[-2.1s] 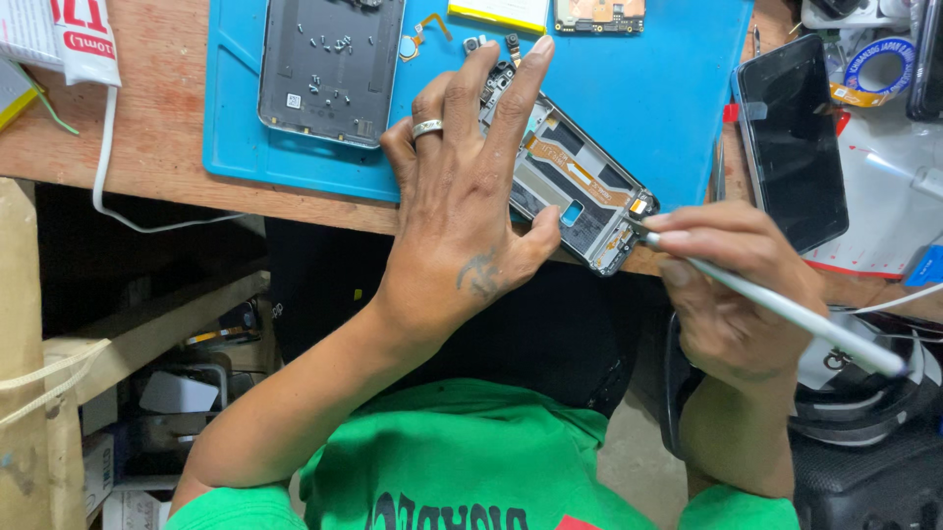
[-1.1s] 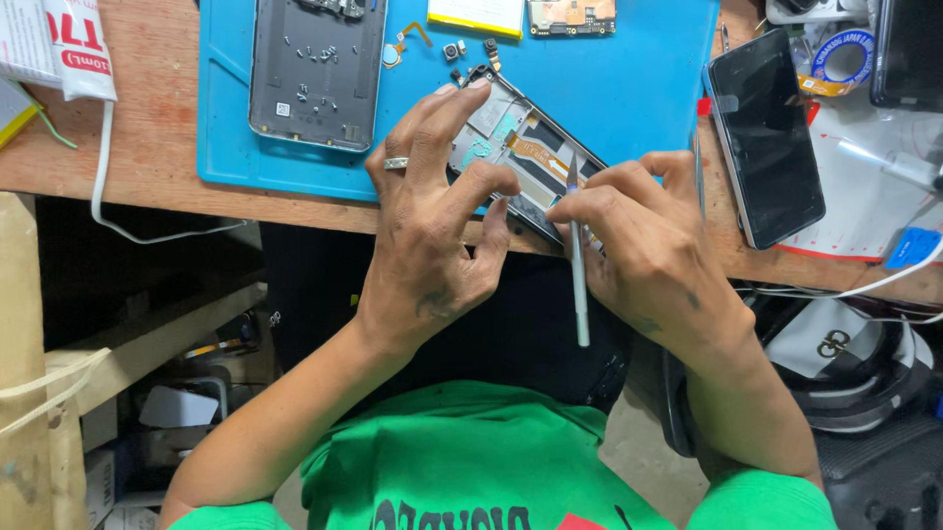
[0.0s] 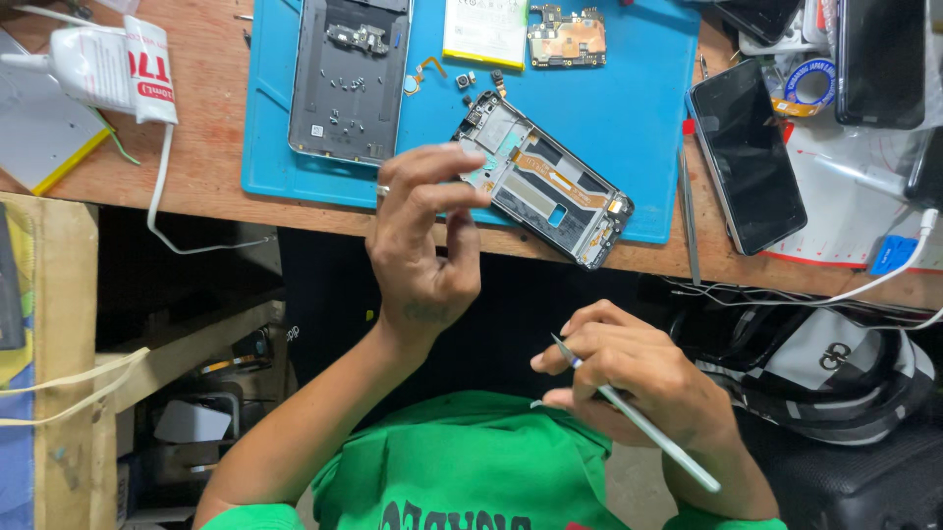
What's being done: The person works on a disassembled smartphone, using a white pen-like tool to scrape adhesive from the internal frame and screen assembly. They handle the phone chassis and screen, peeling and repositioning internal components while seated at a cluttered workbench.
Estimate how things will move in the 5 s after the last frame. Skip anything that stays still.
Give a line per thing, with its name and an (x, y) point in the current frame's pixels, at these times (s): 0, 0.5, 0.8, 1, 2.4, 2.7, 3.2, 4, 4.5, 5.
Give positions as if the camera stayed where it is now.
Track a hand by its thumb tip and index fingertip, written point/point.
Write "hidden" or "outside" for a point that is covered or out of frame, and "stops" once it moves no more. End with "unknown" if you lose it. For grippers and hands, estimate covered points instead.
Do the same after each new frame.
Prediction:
white pen-like craft knife: (638, 417) (639, 413) (660, 409) (659, 390) (624, 374) (681, 368) (660, 196) (675, 162) stops
phone frame with orange flex cable: (542, 180) (542, 180) (542, 180) (542, 180) (564, 234) (545, 186) (558, 157) (545, 148) (549, 163) (551, 156)
left hand: (468, 215)/(483, 204) (512, 348)/(515, 337) (564, 384)/(570, 354) (577, 367)/(584, 355) (582, 315)/(574, 279) (553, 246)/(552, 189) (568, 192)/(570, 130) (544, 189)/(538, 145) (562, 234)/(551, 194) (553, 274)/(557, 233)
right hand: (555, 392)/(591, 389) (591, 352)/(599, 340) (585, 360)/(610, 350) (581, 376)/(597, 360) (561, 328)/(659, 311) (645, 314)/(687, 286) (696, 169)/(693, 141) (595, 227)/(621, 196) (633, 215)/(637, 190) (624, 205)/(634, 190)

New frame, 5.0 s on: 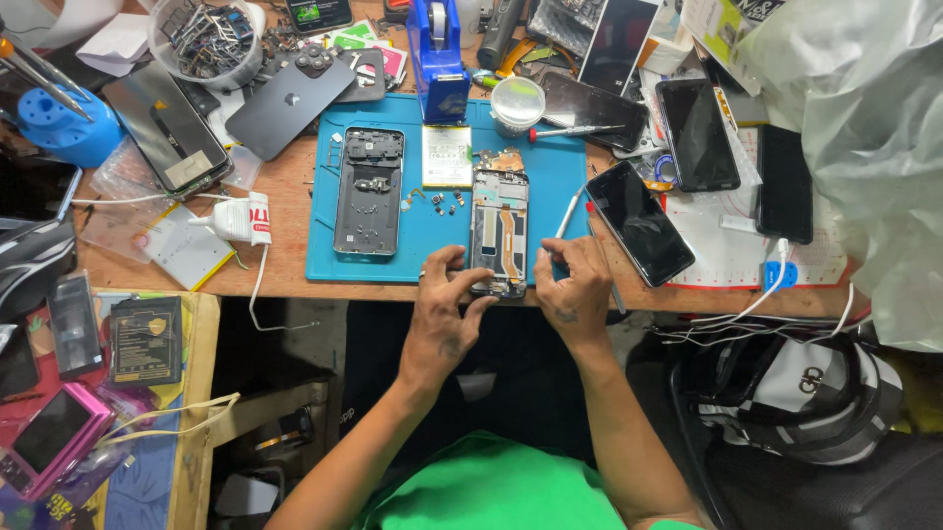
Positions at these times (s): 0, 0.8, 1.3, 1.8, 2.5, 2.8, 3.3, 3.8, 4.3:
left hand: (495, 303)/(490, 273) (489, 289)/(479, 259) (467, 244)/(467, 236) (455, 245)/(455, 236) (451, 243)/(452, 234) (451, 245)/(451, 239) (451, 248)/(449, 239) (438, 263)/(437, 255) (282, 377)/(274, 370)
right hand: (542, 253)/(546, 243) (545, 254)/(545, 244) (546, 251)/(550, 243) (559, 251)/(556, 237) (548, 246)/(552, 232) (548, 244)/(552, 231) (549, 250)/(553, 236) (547, 257)/(552, 247) (560, 265)/(560, 250)

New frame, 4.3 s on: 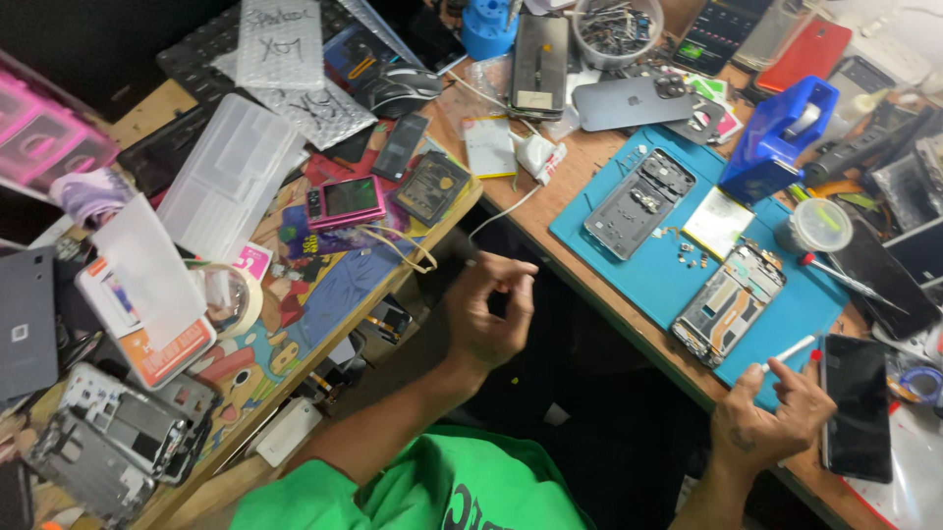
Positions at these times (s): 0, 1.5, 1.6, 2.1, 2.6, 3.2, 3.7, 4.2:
bubble-wrap packet marked A12 X54: (317, 106) (294, 98) (287, 91) (217, 34) (181, 20) (183, 98) stops
bubble-wrap packet marked Spark: (280, 38) (280, 38) (280, 38) (280, 38) (280, 38) (299, 28) (268, 22) (397, 36)
left hand: (523, 277)/(527, 268) (329, 135)/(300, 110) (316, 121)/(298, 108) (206, 22)/(162, 12) (158, 7)/outside (314, 58)/outside (278, 84)/(224, 16) (386, 55)/(373, 23)
right hand: (755, 382)/(766, 371) (758, 389)/(768, 384) (757, 381)/(763, 383) (759, 383)/(761, 385) (756, 374)/(759, 380) (759, 376)/(762, 377) (764, 376)/(768, 375) (774, 371)/(782, 369)

